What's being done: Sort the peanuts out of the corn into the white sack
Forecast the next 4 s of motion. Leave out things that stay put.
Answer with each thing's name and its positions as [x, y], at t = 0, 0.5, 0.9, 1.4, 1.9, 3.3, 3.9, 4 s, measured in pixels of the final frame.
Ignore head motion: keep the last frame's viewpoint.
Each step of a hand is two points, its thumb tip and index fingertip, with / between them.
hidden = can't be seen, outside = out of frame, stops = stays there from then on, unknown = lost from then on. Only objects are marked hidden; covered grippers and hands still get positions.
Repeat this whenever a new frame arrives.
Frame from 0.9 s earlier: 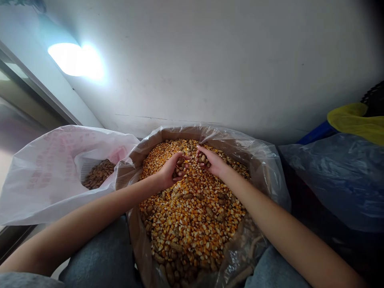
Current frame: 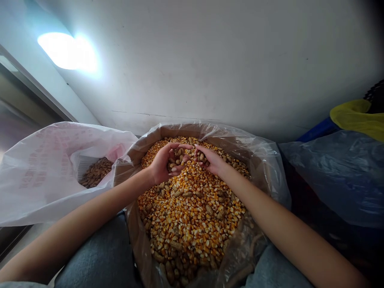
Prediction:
handful of peanuts: [175, 159] [174, 159] [174, 159] [175, 160] [179, 164] [168, 164] [164, 159] [164, 160]
handful of peanuts: [201, 158] [200, 158] [200, 159] [199, 160] [200, 161] hidden [189, 173] [189, 173]
left hand: [181, 144]/[195, 148] [187, 147]/[196, 149] [177, 144]/[189, 143] [181, 145]/[190, 147] [187, 149]/[195, 154] [175, 152]/[174, 156] [169, 150]/[173, 147] [169, 151]/[176, 147]
right hand: [196, 146]/[196, 151] [194, 146]/[194, 152] [194, 147]/[194, 153] [193, 148]/[193, 153] [193, 148]/[192, 153] [184, 172]/[184, 173] [186, 180]/[186, 178] [187, 180]/[185, 178]

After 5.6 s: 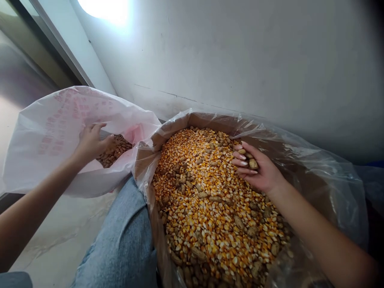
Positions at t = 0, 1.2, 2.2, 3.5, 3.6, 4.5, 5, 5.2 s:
handful of peanuts: [248, 159] [242, 162] [239, 162] [164, 106] [156, 100] hidden hidden hidden
left hand: [116, 133]/[113, 127] [178, 170]/[181, 173] [176, 183]/[179, 182] [118, 189]/[129, 179] [116, 188]/[127, 179] [180, 159]/[184, 156] [186, 165]/[184, 163] [189, 158]/[187, 159]
right hand: [240, 143]/[242, 153] [235, 145]/[239, 154] [232, 147]/[235, 155] unknown

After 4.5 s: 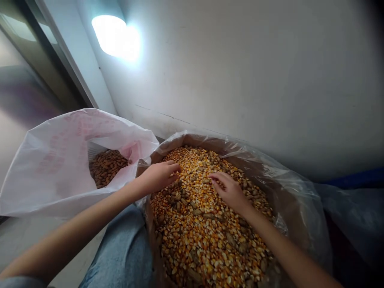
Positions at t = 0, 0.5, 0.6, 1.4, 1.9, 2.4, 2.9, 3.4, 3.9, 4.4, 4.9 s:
handful of peanuts: hidden hidden hidden [175, 182] [178, 168] [181, 175] [179, 179] [176, 176] [174, 172] hidden hidden
handful of peanuts: hidden hidden hidden hidden [233, 176] [230, 176] [227, 176] hidden hidden hidden [225, 175]
left hand: [179, 178]/[182, 174] [182, 182]/[180, 181] [185, 176]/[183, 176] [178, 191]/[177, 187] [180, 165]/[181, 166] [187, 182]/[186, 179] [185, 185]/[183, 183] [179, 186]/[180, 184] [183, 168]/[176, 174] [185, 171]/[184, 173] [184, 193]/[183, 190]
right hand: [213, 180]/[207, 177] [199, 179]/[198, 178] [213, 169]/[212, 169] [209, 175]/[207, 176] [232, 162]/[232, 172] [213, 170]/[212, 169] [226, 162]/[227, 172] [198, 180]/[195, 179] [208, 181]/[206, 177] [212, 180]/[209, 177] [228, 165]/[220, 168]

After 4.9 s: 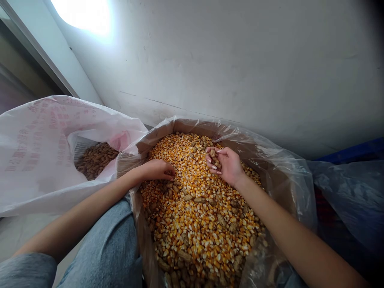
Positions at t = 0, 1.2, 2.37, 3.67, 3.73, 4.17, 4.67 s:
handful of peanuts: [214, 158] [179, 183] [208, 198] [211, 187] [212, 186] [173, 127] hidden
left hand: [174, 180]/[174, 177] [169, 187]/[167, 188] [188, 183]/[181, 183] unknown
right hand: [217, 149]/[209, 152] [176, 187]/[180, 186] [204, 202]/[200, 199] [201, 193]/[204, 195] [202, 190]/[205, 193] [164, 131]/[171, 133] [159, 151]/[158, 144]

